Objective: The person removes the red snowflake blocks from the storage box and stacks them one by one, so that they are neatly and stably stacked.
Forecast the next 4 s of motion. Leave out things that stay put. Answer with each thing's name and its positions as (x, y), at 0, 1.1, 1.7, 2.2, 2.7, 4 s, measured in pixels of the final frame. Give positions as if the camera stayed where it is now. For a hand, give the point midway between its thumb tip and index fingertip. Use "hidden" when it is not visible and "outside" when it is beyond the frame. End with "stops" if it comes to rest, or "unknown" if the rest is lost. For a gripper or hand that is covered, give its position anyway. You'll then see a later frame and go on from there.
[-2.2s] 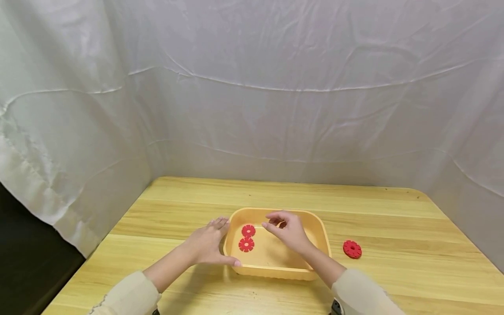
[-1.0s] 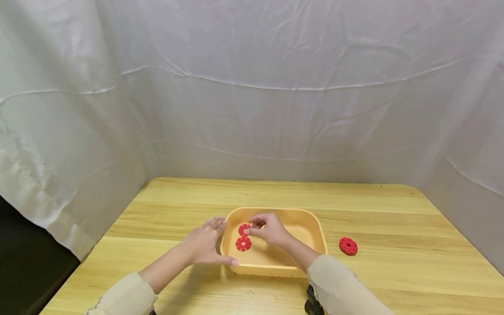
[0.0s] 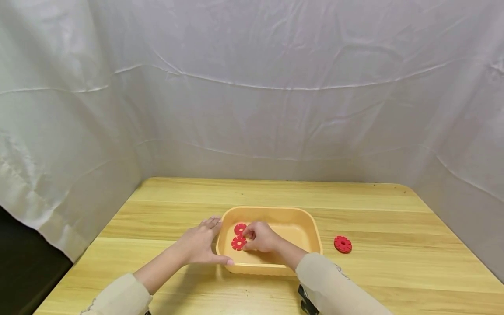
red snowflake block: (239, 243) (243, 244) (245, 241) (252, 238) (254, 243) hidden
right hand: (243, 244) (247, 244) (250, 241) (257, 239) (259, 244) unknown

